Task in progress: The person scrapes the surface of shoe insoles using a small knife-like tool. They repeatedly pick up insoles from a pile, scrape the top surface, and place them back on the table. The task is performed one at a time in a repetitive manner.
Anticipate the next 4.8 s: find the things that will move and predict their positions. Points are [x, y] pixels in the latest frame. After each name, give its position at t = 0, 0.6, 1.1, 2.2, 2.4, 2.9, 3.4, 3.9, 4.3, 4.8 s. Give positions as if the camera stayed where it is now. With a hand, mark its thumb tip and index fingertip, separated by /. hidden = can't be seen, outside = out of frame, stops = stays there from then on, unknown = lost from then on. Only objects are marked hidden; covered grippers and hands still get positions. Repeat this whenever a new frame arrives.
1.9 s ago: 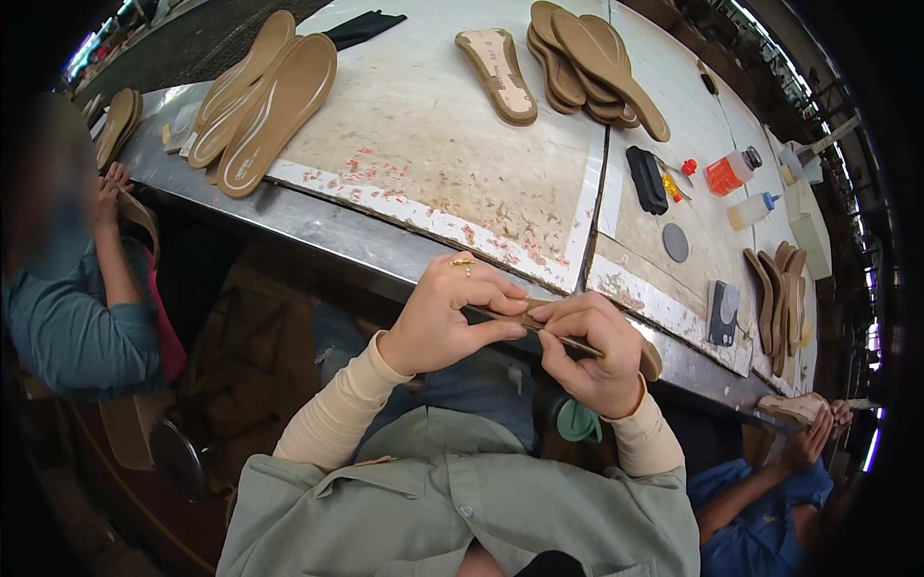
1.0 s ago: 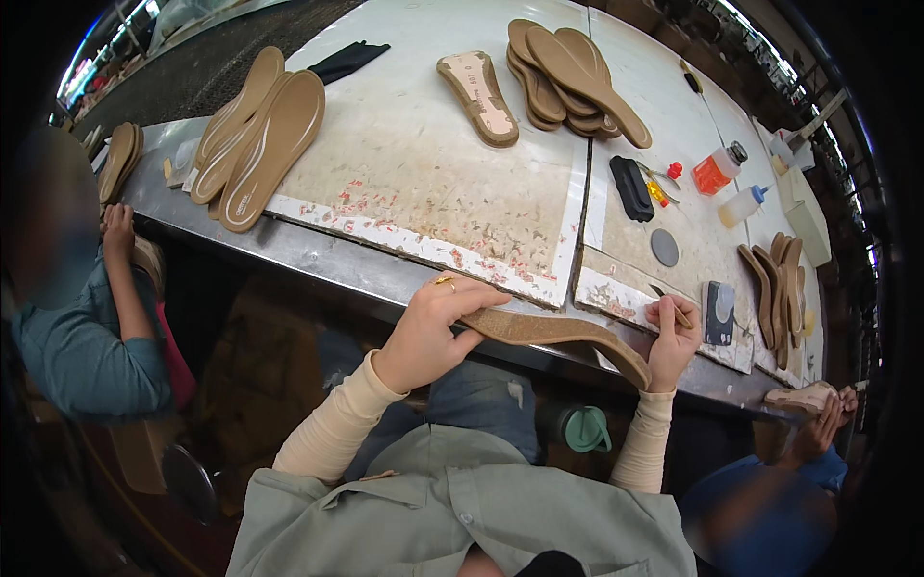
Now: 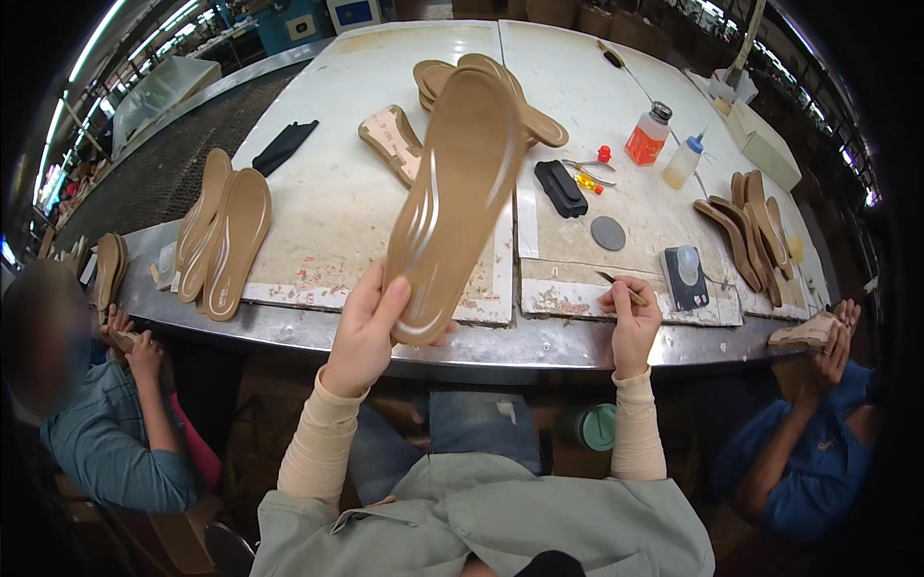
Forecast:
tan shoe insole: [459, 195] [412, 116] [403, 119] stops
tan shoe insole: [238, 242] [238, 242] [264, 222] [436, 396] [409, 367] [387, 348] [389, 350] [425, 350] [399, 375] [378, 409]
small scraping knife: [622, 288] [623, 287] [622, 283] [461, 341] [525, 302] [549, 310] [529, 323] [529, 327] [461, 343] [487, 324]
left hand: [406, 278]/[425, 267] [409, 181]/[386, 153] [251, 261]/[237, 226] [411, 399]/[400, 350] [374, 384]/[353, 362] [296, 393]/[278, 367] [325, 355]/[310, 334] [396, 326]/[390, 303] [438, 361]/[397, 292] [415, 457]/[382, 402]
right hand: [618, 284]/[615, 280] [620, 284]/[616, 282] [611, 285]/[607, 265] [455, 394]/[443, 374] [484, 378]/[492, 321] [524, 353]/[519, 330] [501, 367]/[493, 344] [454, 398]/[458, 357] [410, 403]/[396, 382] [415, 421]/[422, 365]

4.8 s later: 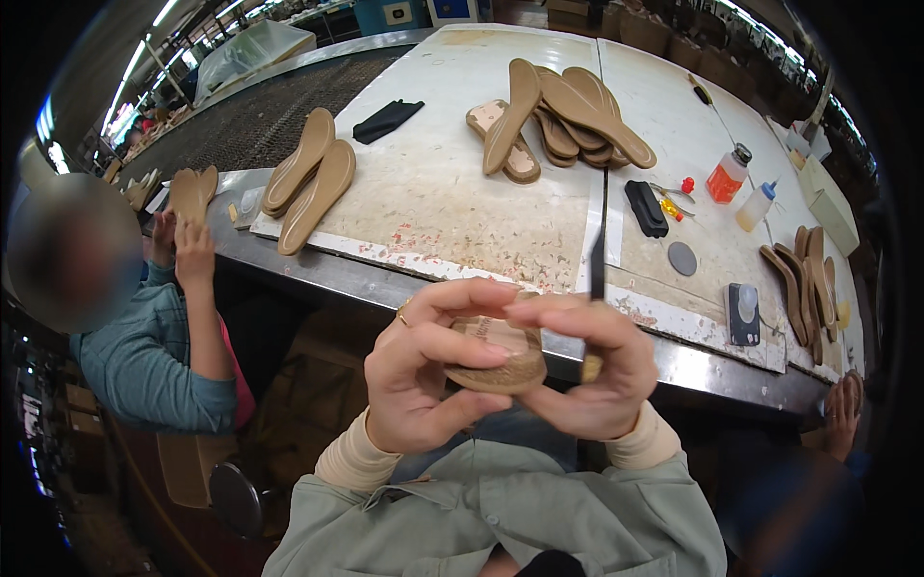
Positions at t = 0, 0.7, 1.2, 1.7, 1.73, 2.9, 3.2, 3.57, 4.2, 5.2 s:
tan shoe insole: [498, 346] [491, 330] [478, 319] [471, 321] [472, 320] [486, 344] [483, 343] [483, 340] [491, 345] [495, 343]
small scraping knife: [596, 296] [738, 324] [766, 336] [757, 322] [757, 322] [551, 384] [541, 393] [540, 400] [547, 412] [764, 325]
left hand: [506, 407]/[497, 345] [458, 380]/[433, 328] [391, 340]/[382, 309] [383, 353]/[370, 312] [385, 355]/[370, 312] [463, 414]/[453, 361] [468, 408]/[456, 360] [473, 402]/[459, 363] [467, 430]/[461, 394] [438, 420]/[413, 383]
right hand: [508, 377]/[539, 318] [734, 325]/[734, 308] [763, 323]/[760, 323] [752, 317]/[751, 322] [751, 317]/[751, 322] [506, 399]/[518, 382] [487, 407]/[497, 388] [486, 408]/[491, 389] [493, 422]/[508, 404] [759, 315]/[758, 321]

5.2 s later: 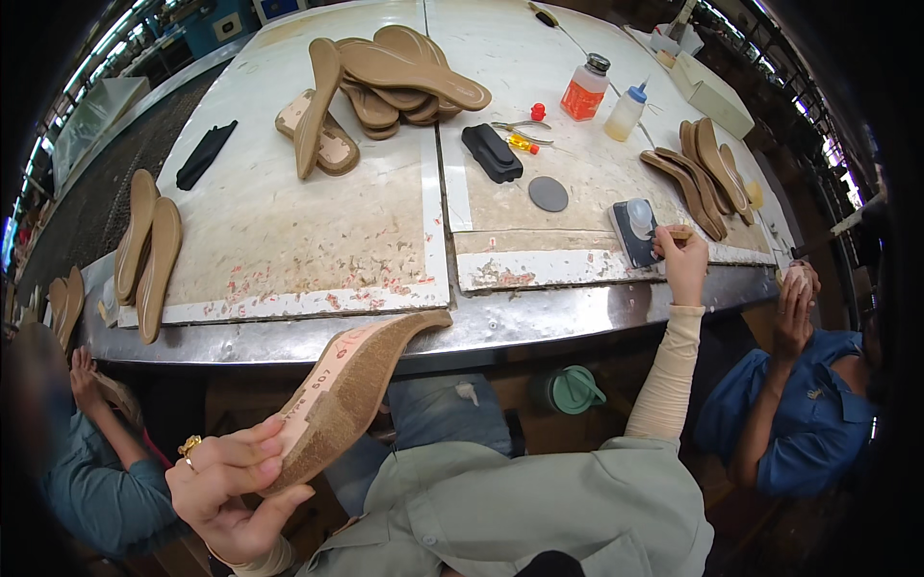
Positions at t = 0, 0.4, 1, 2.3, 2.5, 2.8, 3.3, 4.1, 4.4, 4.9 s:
tan shoe insole: [339, 387] [338, 374] [344, 404] [349, 414] [352, 416] [359, 416] [373, 413] [358, 413] [373, 413] [416, 402]
small scraping knife: [668, 234] [667, 233] [674, 234] [459, 491] [462, 491] [544, 358] [558, 250] [566, 251] [647, 252] [687, 242]
left hand: [315, 488]/[271, 465] [299, 467]/[246, 427] [360, 480]/[311, 438] [395, 496]/[357, 473] [390, 496]/[356, 484] [390, 507]/[359, 501] [404, 519]/[373, 507] [396, 500]/[356, 475] [407, 507]/[378, 475] [439, 510]/[412, 475]
right hand: [660, 226]/[660, 231] [657, 227]/[659, 234] [670, 233]/[663, 227] [415, 499]/[412, 492] [415, 504]/[420, 489] [543, 374]/[536, 359] [543, 245]/[540, 245] [559, 243]/[554, 244] [640, 239]/[635, 237] [686, 239]/[684, 237]

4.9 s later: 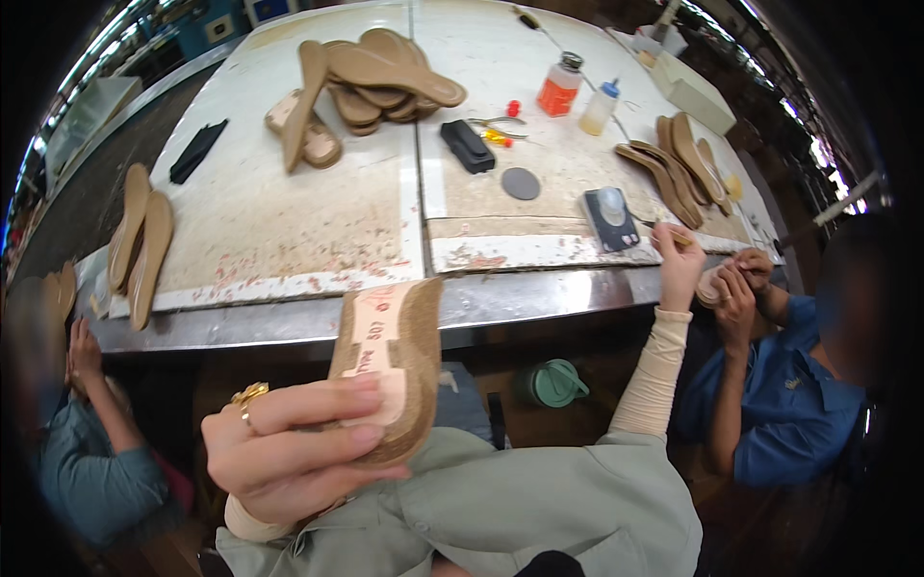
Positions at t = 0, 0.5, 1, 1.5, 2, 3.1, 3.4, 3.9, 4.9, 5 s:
tan shoe insole: [384, 358] [386, 354] [383, 354] [406, 337] [415, 333] [412, 354] [421, 363] [418, 365] [401, 353] [417, 352]
small scraping knife: [664, 232] [645, 223] [645, 222] [608, 284] [511, 442] [544, 358] [523, 349] [541, 302] [542, 236] [540, 236]
left hand: [407, 470]/[377, 425] [405, 465]/[365, 424] [400, 458]/[362, 419] [422, 440]/[390, 390] [438, 437]/[405, 400] [436, 471]/[402, 456] [443, 478]/[422, 472] [445, 489]/[415, 462] [385, 439]/[364, 395] [408, 439]/[394, 398]
right hand: [663, 229]/[662, 228] [633, 217]/[633, 221] [633, 216]/[635, 222] [611, 279]/[608, 272] [448, 451]/[461, 430] [532, 389]/[530, 367] [520, 356]/[518, 342] [538, 303]/[534, 297] [536, 231]/[530, 232] [533, 231]/[530, 233]

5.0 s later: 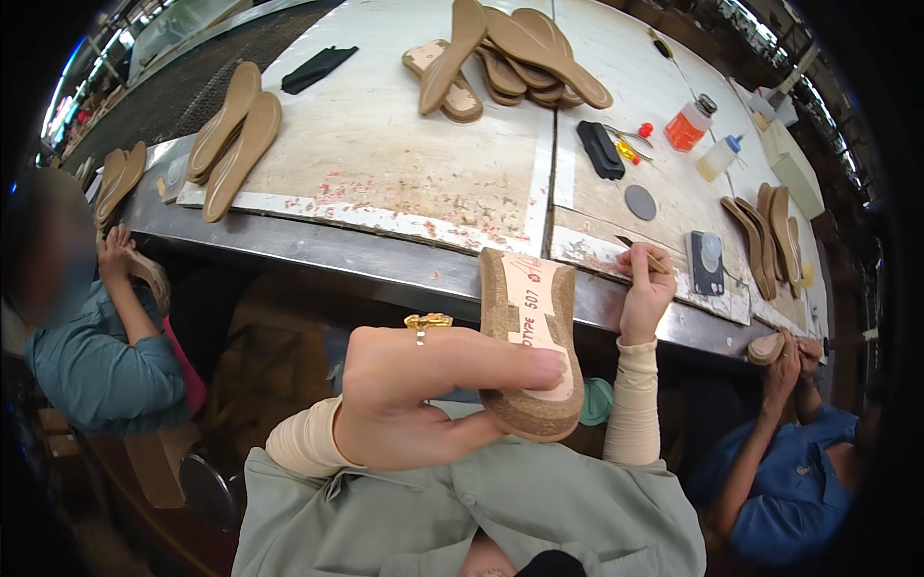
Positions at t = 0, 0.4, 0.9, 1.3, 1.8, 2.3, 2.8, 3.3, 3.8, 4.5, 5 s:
tan shoe insole: [528, 326] [560, 327] [523, 321] [481, 289] [500, 293] [425, 252] outside [538, 23] stops
tan shoe insole: [244, 154] [244, 154] [244, 154] [244, 154] [244, 154] [244, 154] [244, 154] [246, 145] [287, 136] [432, 304] [424, 325]
small scraping knife: [642, 254] [641, 255] [640, 256] [645, 253] [645, 254] [644, 257] [641, 257] [646, 255] [617, 234] [502, 245] [513, 265]
left hand: [526, 407]/[551, 361] [574, 410]/[607, 374] [508, 375]/[525, 373] [432, 337]/[414, 327] [448, 342]/[448, 334] [355, 212]/[357, 208] outside [249, 156]/[230, 143] [278, 181]/[265, 153] [396, 345]/[363, 258] [408, 338]/[404, 286]
right hand: [639, 247]/[634, 248] [637, 246]/[634, 248] [636, 247]/[632, 247] [642, 246]/[636, 248] [641, 247]/[636, 248] [640, 250]/[635, 252] [636, 249]/[632, 251] [646, 248]/[636, 249] [601, 236]/[599, 216] [485, 298]/[477, 269] [499, 320]/[490, 290]

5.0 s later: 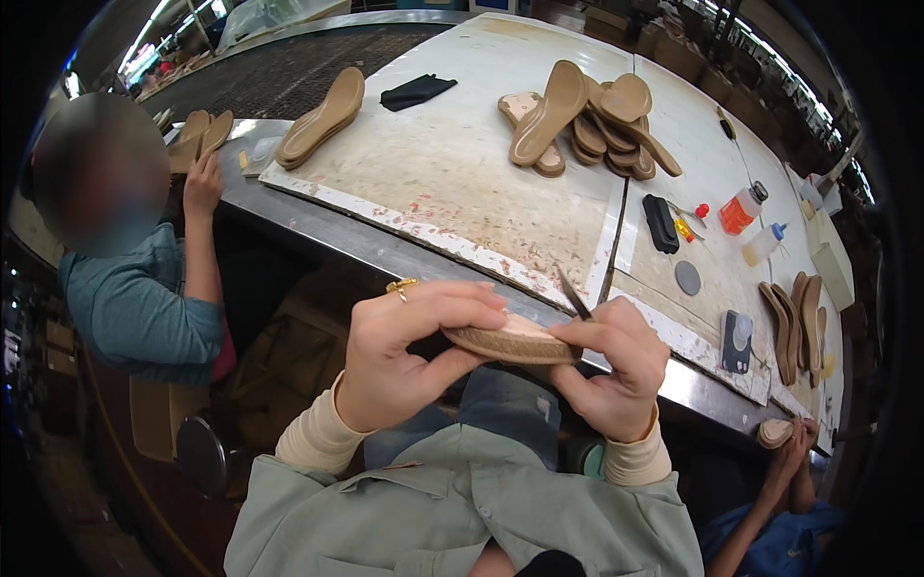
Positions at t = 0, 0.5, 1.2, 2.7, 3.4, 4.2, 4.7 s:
tan shoe insole: [511, 339] [485, 316] [539, 293] [587, 264] [606, 298] [591, 286] [565, 316]
small scraping knife: [582, 309] [612, 310] [679, 311] [787, 334] [679, 359] [671, 334] [668, 341]
left hand: [483, 352]/[498, 306] [433, 340]/[402, 309] [500, 310]/[514, 277] [547, 328]/[528, 256] [579, 353]/[592, 300] [559, 348]/[562, 302] [549, 399]/[538, 363]
right hand: [559, 354]/[562, 325] [579, 342]/[590, 315] [660, 319]/[666, 294] [787, 329]/[788, 322] [623, 363]/[643, 341] [623, 348]/[643, 326] [636, 358]/[646, 341]

